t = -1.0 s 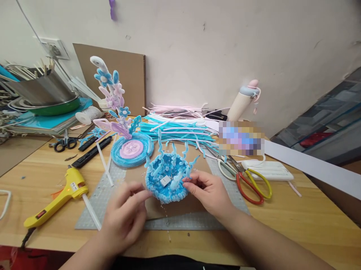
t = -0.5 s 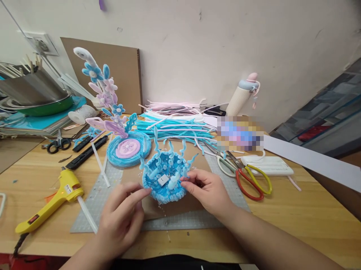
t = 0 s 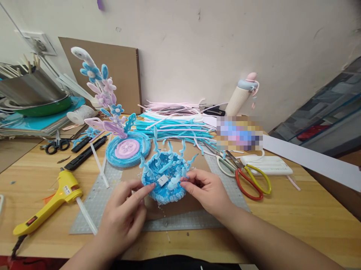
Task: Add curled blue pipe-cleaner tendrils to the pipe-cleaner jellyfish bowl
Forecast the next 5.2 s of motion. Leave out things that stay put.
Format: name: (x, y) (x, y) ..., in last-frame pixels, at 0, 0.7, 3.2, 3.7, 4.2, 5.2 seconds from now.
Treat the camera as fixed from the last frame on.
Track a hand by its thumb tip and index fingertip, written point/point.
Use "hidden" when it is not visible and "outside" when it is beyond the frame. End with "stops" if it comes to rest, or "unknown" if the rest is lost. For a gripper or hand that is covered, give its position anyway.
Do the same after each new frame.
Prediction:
left hand: (139, 198)/(155, 187) (138, 200)/(146, 188) unknown

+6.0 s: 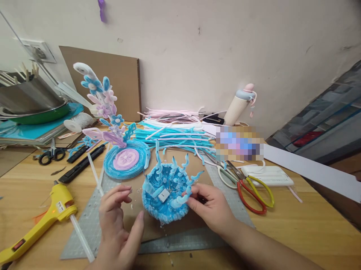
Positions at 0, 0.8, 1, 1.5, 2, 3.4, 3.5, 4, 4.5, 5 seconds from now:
left hand: (140, 210)/(127, 193) (142, 211)/(129, 194) (141, 213)/(128, 195) (145, 212)/(131, 194) (141, 201)/(129, 186) (142, 204)/(129, 188) stops
right hand: (183, 198)/(184, 201) (183, 199)/(182, 198) (184, 199)/(182, 194) (188, 199)/(187, 193) (195, 174)/(191, 178) (194, 206)/(183, 185) (193, 208)/(183, 185) (194, 204)/(183, 186) stops

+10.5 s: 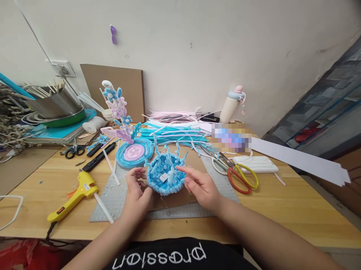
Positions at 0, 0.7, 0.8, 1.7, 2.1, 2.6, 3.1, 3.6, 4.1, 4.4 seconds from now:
left hand: (149, 186)/(142, 170) (149, 185)/(143, 169) (149, 186)/(142, 169) (149, 187)/(142, 170) (149, 186)/(142, 170) (149, 185)/(142, 171) (156, 190)/(147, 173) (158, 190)/(165, 190) (156, 191)/(165, 193) (157, 193)/(164, 198)
right hand: (185, 180)/(176, 168) (182, 178)/(178, 175) (182, 178)/(178, 176) (180, 178)/(178, 182) (181, 182)/(176, 182) (181, 178)/(177, 179) (183, 180)/(178, 181) (182, 180)/(178, 183) (182, 185)/(179, 189) (182, 184)/(184, 193)

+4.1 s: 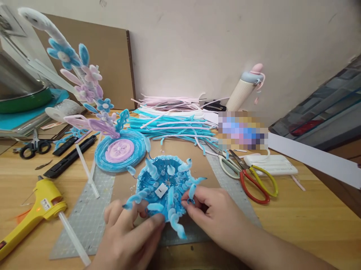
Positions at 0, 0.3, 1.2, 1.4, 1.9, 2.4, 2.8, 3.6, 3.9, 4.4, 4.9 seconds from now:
blue pipe-cleaner jellyfish bowl: (165, 188) (164, 190) (164, 187) (164, 187) (164, 186) (174, 194) (176, 198) (174, 195) (174, 195) (175, 195) (169, 190)
left hand: (150, 217)/(164, 219) (151, 218)/(161, 225) (151, 216)/(162, 220) (150, 215)/(161, 219) (133, 237)/(142, 244) (182, 178)/(192, 178) (185, 177)/(189, 190) (185, 174)/(178, 185) (183, 175)/(175, 194) (186, 171)/(179, 194) (168, 179)/(169, 177)
right hand: (187, 203)/(182, 207) (186, 201)/(190, 214) (183, 201)/(174, 199) (183, 201)/(175, 199) (184, 198)/(176, 200) (185, 198)/(176, 199) (185, 202)/(180, 191) (180, 188)/(172, 191) (179, 190)/(170, 193) (180, 188)/(173, 195) (181, 188)/(176, 191)

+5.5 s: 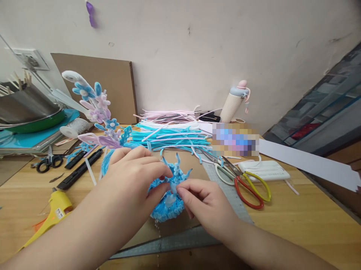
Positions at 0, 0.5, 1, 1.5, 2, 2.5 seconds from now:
left hand: (165, 178)/(171, 182) (161, 178)/(169, 182) (159, 174)/(169, 180) (164, 169)/(163, 177) (163, 165)/(163, 176) (162, 167)/(164, 173)
right hand: (178, 189)/(177, 206) (173, 184)/(164, 176) (170, 182)/(164, 181) (168, 178)/(162, 179) (168, 177)/(165, 176) (169, 178)/(163, 180)

